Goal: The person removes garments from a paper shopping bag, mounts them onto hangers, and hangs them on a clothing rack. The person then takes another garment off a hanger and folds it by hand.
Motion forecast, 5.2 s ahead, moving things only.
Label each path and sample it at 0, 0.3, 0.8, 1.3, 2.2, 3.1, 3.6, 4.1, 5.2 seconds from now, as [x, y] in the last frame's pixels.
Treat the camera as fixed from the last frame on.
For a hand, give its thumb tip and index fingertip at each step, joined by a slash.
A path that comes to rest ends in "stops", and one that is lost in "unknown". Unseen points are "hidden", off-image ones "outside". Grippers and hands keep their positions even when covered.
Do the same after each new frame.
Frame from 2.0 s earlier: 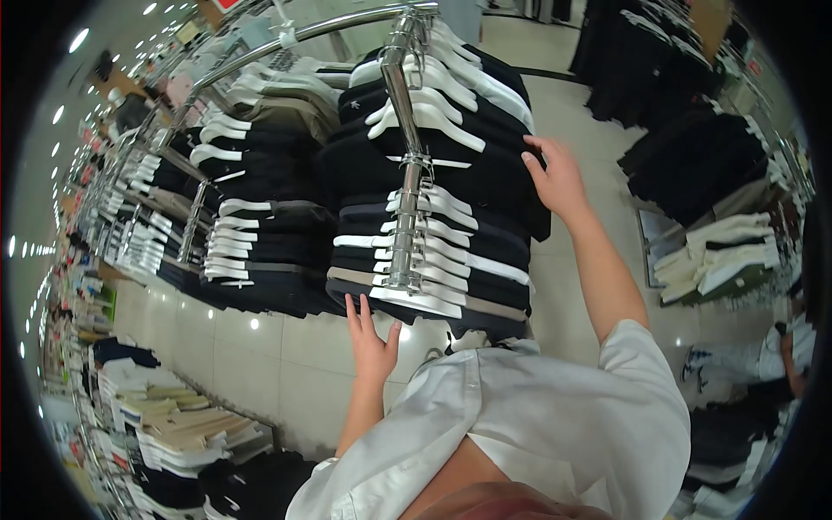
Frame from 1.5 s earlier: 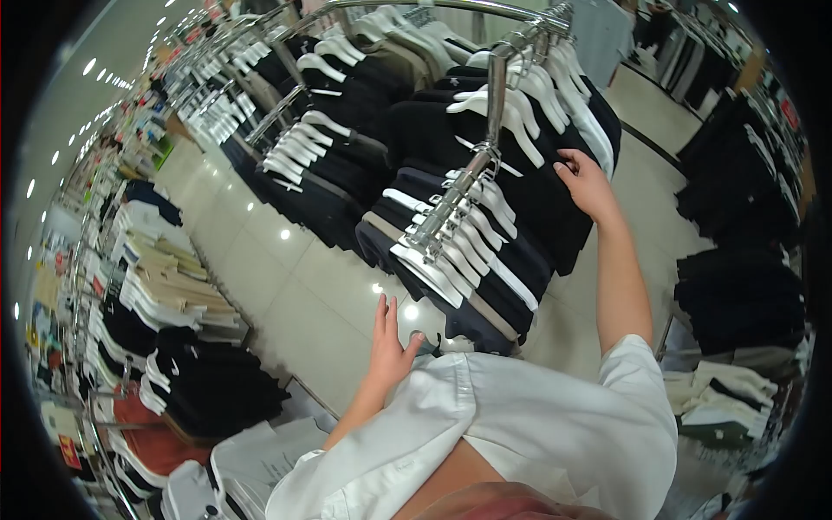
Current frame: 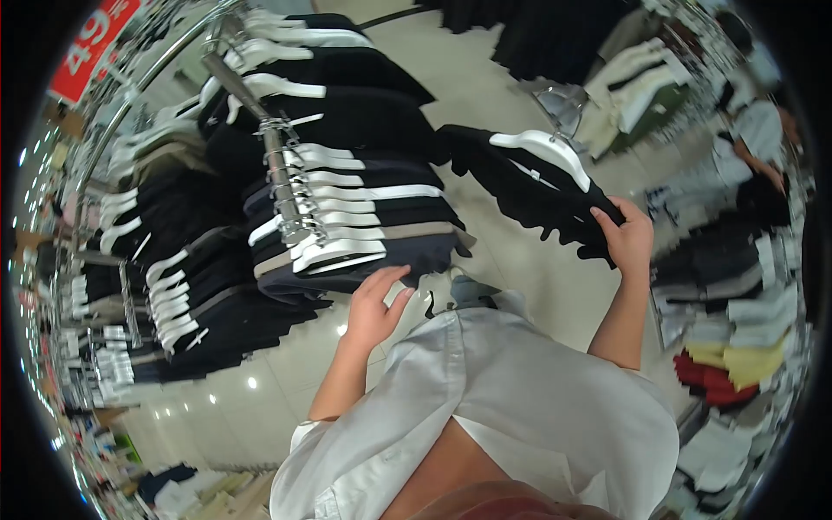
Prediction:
black knit top: [526, 195] [574, 271] [558, 307] [518, 325] [482, 344] [382, 336] [395, 302] [398, 294] [415, 321]
white plastic hanger: [543, 147] [580, 222] [550, 279] [543, 291] [509, 294] [418, 257] [486, 64] [453, 0] [259, 67]
left hand: [411, 291]/[407, 271] [459, 309]/[462, 282] [481, 306]/[474, 277] [501, 337]/[485, 321] [408, 358]/[405, 349] [281, 349]/[287, 340] [351, 306]/[348, 309] [361, 311]/[355, 316] [390, 354]/[385, 357]
right hand: [597, 212]/[606, 201] [633, 274]/[642, 260] [617, 285]/[620, 267] [554, 297]/[547, 282] [540, 285]/[535, 268] [497, 229]/[488, 206] [553, 73]/[494, 56] outside [257, 69]/[254, 64]

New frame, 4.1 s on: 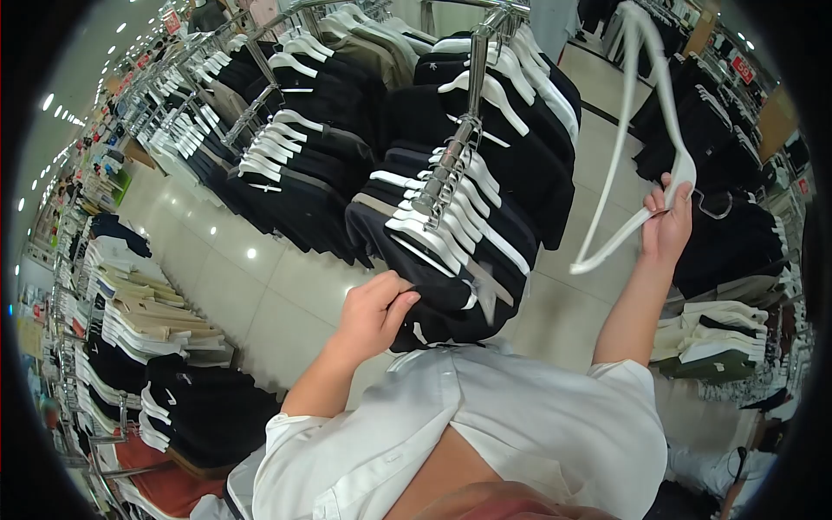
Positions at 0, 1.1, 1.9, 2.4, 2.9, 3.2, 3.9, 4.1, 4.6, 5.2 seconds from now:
black knit top: [449, 309] [439, 335] [375, 319] [314, 321] [273, 340] [266, 343] [306, 335] [326, 351] [375, 398] [390, 392]
white plastic hanger: [657, 162] [498, 73] [524, 107] [524, 107] [524, 107] [524, 107] [524, 107] [524, 107] hidden hidden
left hand: [416, 295]/[409, 293] [401, 338]/[397, 337] [336, 301]/[332, 301] [260, 303]/[257, 301] [250, 313]/[246, 311] [243, 317]/[240, 314] [281, 319]/[278, 311] [295, 339]/[302, 327] [351, 386]/[364, 379] [340, 380]/[349, 375]
right hand: [689, 184]/[676, 172] [498, 74]/[498, 68] [417, 315]/[409, 282] [361, 283]/[371, 277] [300, 348]/[301, 323] [283, 356]/[297, 336] [361, 329]/[356, 328] [381, 337]/[373, 330] [402, 387]/[397, 380] [434, 393]/[445, 371]

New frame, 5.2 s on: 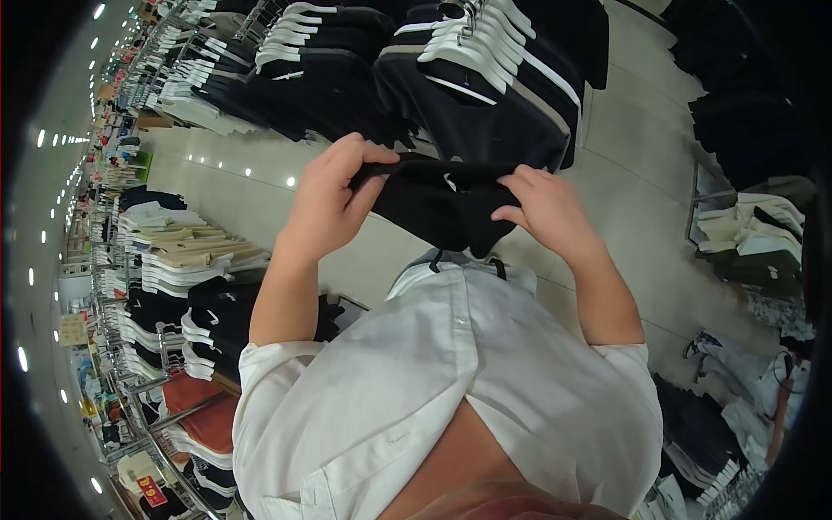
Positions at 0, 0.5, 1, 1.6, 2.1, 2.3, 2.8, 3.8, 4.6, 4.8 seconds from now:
black knit top: [445, 201] [389, 173] [358, 154] [366, 128] [351, 140] [341, 147] [357, 149] [330, 144] [371, 139] [366, 140]
left hand: [378, 176]/[388, 158] [328, 144]/[327, 129] [308, 132]/[303, 126] [338, 96]/[352, 96] [324, 128]/[302, 86] [336, 130]/[340, 95] [313, 117]/[310, 99] [272, 120]/[276, 103] [320, 113]/[327, 113] [310, 112]/[316, 106]
right hand: [498, 214]/[507, 186] [488, 177]/[493, 167] [429, 130]/[444, 129] [383, 88]/[404, 95] [359, 121]/[364, 109] [352, 115]/[346, 101] [432, 146]/[434, 134] [423, 143]/[426, 131] [453, 134]/[461, 128] [445, 149]/[451, 141]

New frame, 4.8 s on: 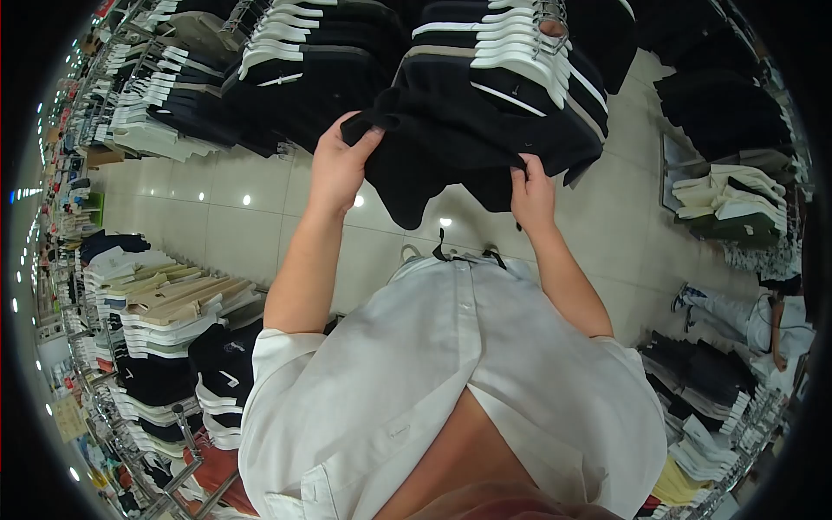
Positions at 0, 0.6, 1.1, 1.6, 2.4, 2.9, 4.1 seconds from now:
black knit top: [439, 159] [450, 151] [505, 142] [467, 124] [470, 231] [465, 183] [428, 208]
left hand: [380, 125]/[381, 117] [395, 79]/[416, 31] [513, 79]/[549, 39] [455, 229]/[452, 183] [362, 293]/[419, 247] [315, 143]/[398, 114] [385, 138]/[442, 142]
right hand: [513, 165]/[516, 156] [473, 182]/[455, 163] [488, 145]/[480, 124] [488, 129]/[484, 122] [503, 176]/[492, 185] [494, 167]/[469, 172] [478, 128]/[440, 128]

